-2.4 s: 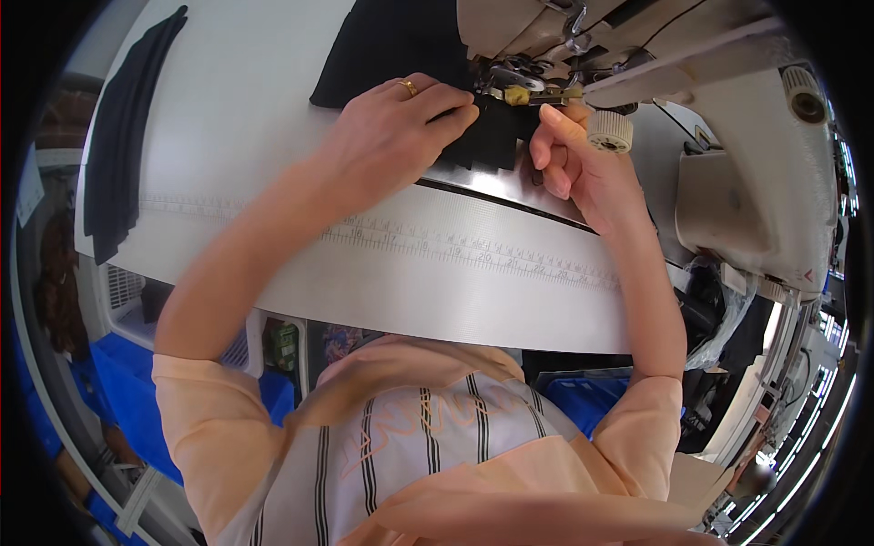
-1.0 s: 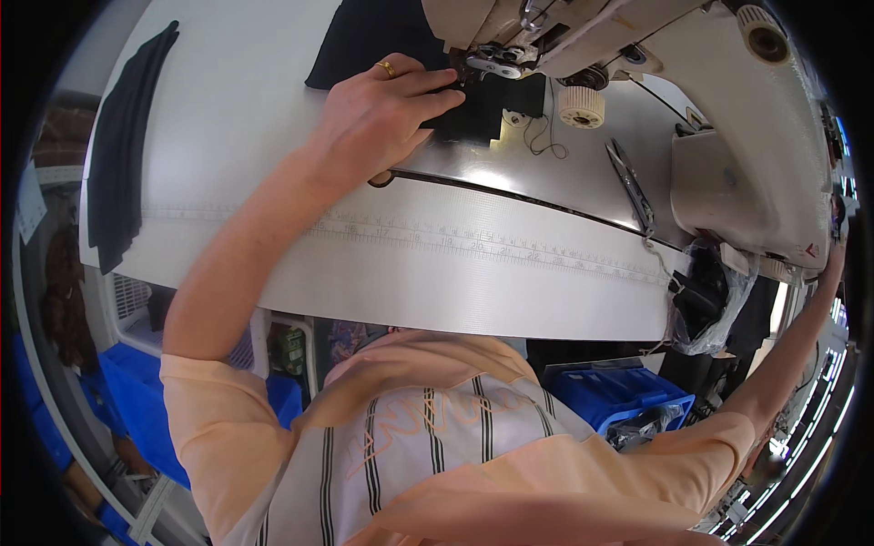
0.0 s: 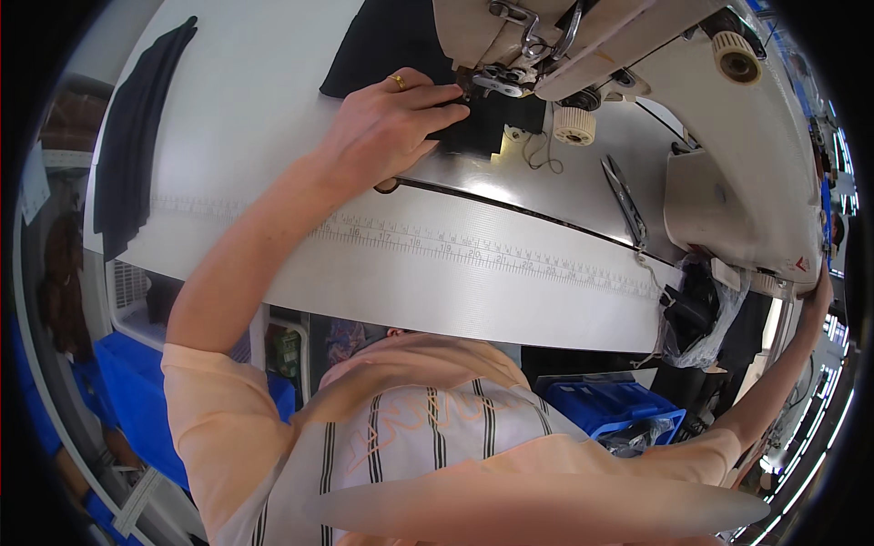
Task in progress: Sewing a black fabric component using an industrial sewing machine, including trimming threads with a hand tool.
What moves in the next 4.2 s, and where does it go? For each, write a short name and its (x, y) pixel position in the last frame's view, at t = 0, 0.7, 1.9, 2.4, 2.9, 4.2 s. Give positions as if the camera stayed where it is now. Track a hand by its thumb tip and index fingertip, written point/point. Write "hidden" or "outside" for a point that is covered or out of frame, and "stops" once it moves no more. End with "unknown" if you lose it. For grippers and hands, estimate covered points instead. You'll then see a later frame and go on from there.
black fabric panel with zipper: (417, 61) (413, 56) (545, 162) (546, 162) (544, 168) (528, 194)
left hand: (423, 141)/(462, 109) (424, 138)/(463, 108) (417, 169)/(448, 149) (424, 113)/(447, 102) (424, 118)/(443, 106) (470, 156)/(402, 151)
right hand: (824, 265)/(812, 257) (822, 278)/(821, 268) (711, 283)/(721, 263) (813, 290)/(810, 273) (813, 280)/(810, 284) (454, 281)/(446, 222)

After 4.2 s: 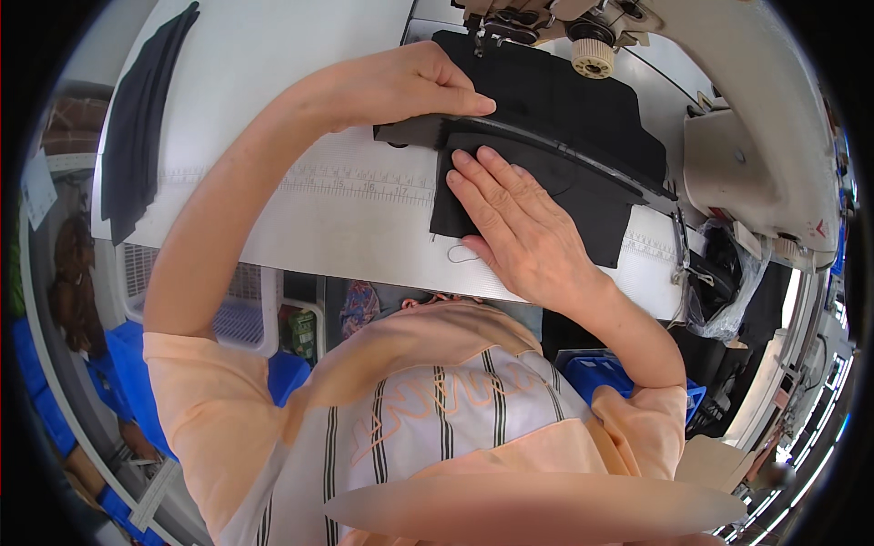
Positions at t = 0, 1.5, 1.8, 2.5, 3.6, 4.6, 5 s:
black fabric panel with zipper: (546, 147) (552, 89) (552, 90) (557, 96) (556, 95) (558, 97) (550, 85)
left hand: (485, 111)/(414, 106) (447, 82)/(466, 68) (442, 82)/(460, 70) (446, 81)/(465, 70) (444, 78)/(464, 64) (450, 79)/(466, 67) (445, 87)/(467, 71)
right hand: (473, 241)/(463, 178) (713, 212)/(732, 183) unknown

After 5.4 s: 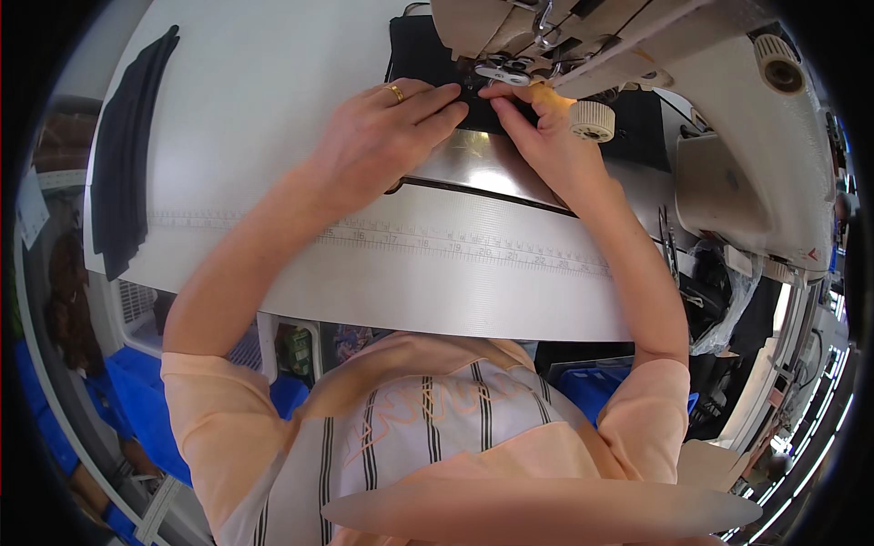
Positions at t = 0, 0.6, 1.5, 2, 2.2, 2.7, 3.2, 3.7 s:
black fabric panel with zipper: (530, 109) (527, 105) (530, 97) (539, 100) (555, 122) (520, 210) (514, 221) (514, 208)
left hand: (432, 132)/(456, 104) (438, 126)/(464, 107) (439, 110)/(462, 94) (427, 105)/(456, 88) (393, 82)/(420, 68) (404, 229)/(449, 207) (433, 194)/(464, 167) (453, 161)/(467, 116)
right hand: (497, 104)/(487, 90) (509, 139)/(489, 111) (507, 126)/(493, 107) (645, 68)/(642, 54) (623, 106)/(635, 97) (553, 308)/(559, 296) (490, 211)/(482, 190) (488, 154)/(495, 98)

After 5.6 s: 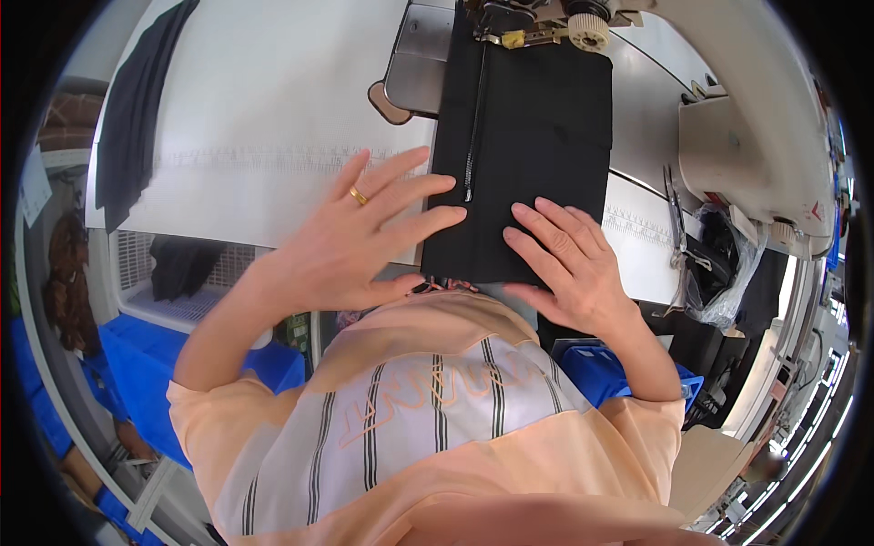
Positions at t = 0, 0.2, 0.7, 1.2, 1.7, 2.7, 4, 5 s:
black fabric panel with zipper: (522, 143) (525, 148) (528, 132) (523, 155) (519, 155) (516, 164) (520, 155) (525, 140)
left hand: (422, 261)/(459, 201) (450, 235)/(489, 198) (489, 177)/(458, 182) (418, 240)/(473, 210) (429, 246)/(472, 213) (433, 245)/(474, 215) (417, 240)/(473, 216) (436, 219)/(441, 206)
right hand: (516, 268)/(519, 227) (545, 246)/(560, 235) (538, 214)/(534, 201) (529, 313)/(542, 297) (505, 179)/(499, 167) (493, 136)/(492, 123) (565, 176)/(555, 149) (481, 237)/(463, 193)

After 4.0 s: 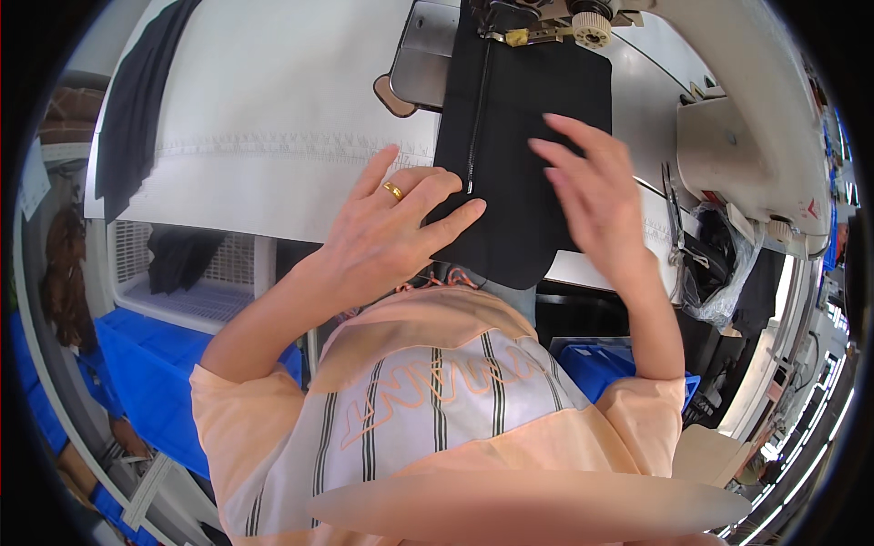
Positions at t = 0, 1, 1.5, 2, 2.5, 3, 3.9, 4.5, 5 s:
black fabric panel with zipper: (522, 150) (527, 135) (525, 139) (525, 141) (523, 139) (524, 139) (525, 120) (527, 94) (528, 74)
left hand: (418, 233)/(474, 209) (437, 212)/(443, 199) (461, 109)/(471, 88) (474, 60)/(500, 48) (465, 70)/(505, 65) (459, 109)/(471, 79) (459, 109)/(470, 77) (463, 103)/(470, 66) (452, 96)/(475, 62)
right hand: (565, 172)/(555, 145) (481, 231)/(464, 187) (491, 242)/(465, 205) (487, 239)/(465, 206) (482, 240)/(462, 206) unknown

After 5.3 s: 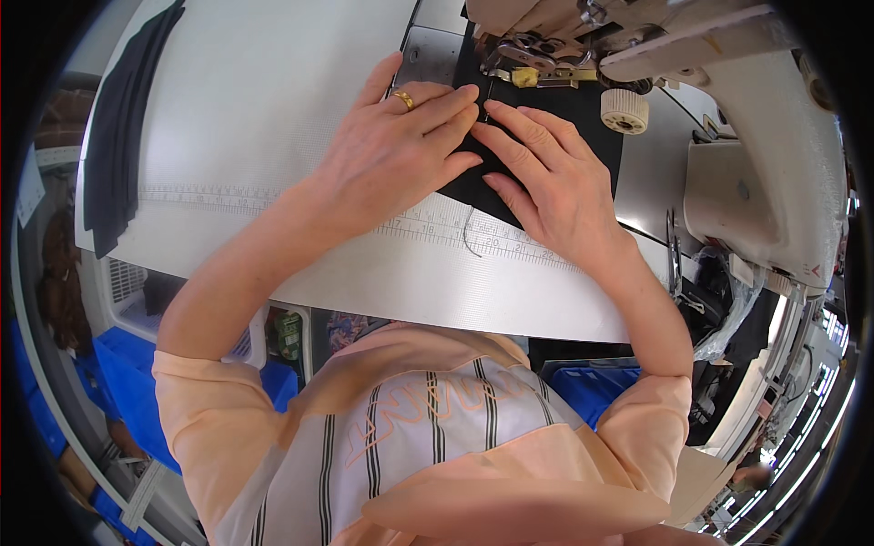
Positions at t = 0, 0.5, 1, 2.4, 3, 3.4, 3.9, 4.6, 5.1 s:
black fabric panel with zipper: (535, 104) (528, 119) (532, 98) (534, 94) (542, 131) (548, 133) (547, 167) (535, 163) (533, 161)
left hand: (451, 148)/(472, 105) (458, 134)/(477, 105) (461, 143)/(480, 108) (529, 186)/(547, 154) (454, 207)/(466, 178) (440, 183)/(462, 155) (473, 146)/(479, 99) stops
right hand: (495, 179)/(483, 132) (571, 98)/(548, 91) (507, 137)/(500, 104) (826, 283)/(821, 274) (642, 162)/(659, 137) (647, 82)/(665, 68) (665, 187)/(681, 178) (534, 135)/(505, 94) (538, 135)/(503, 90)

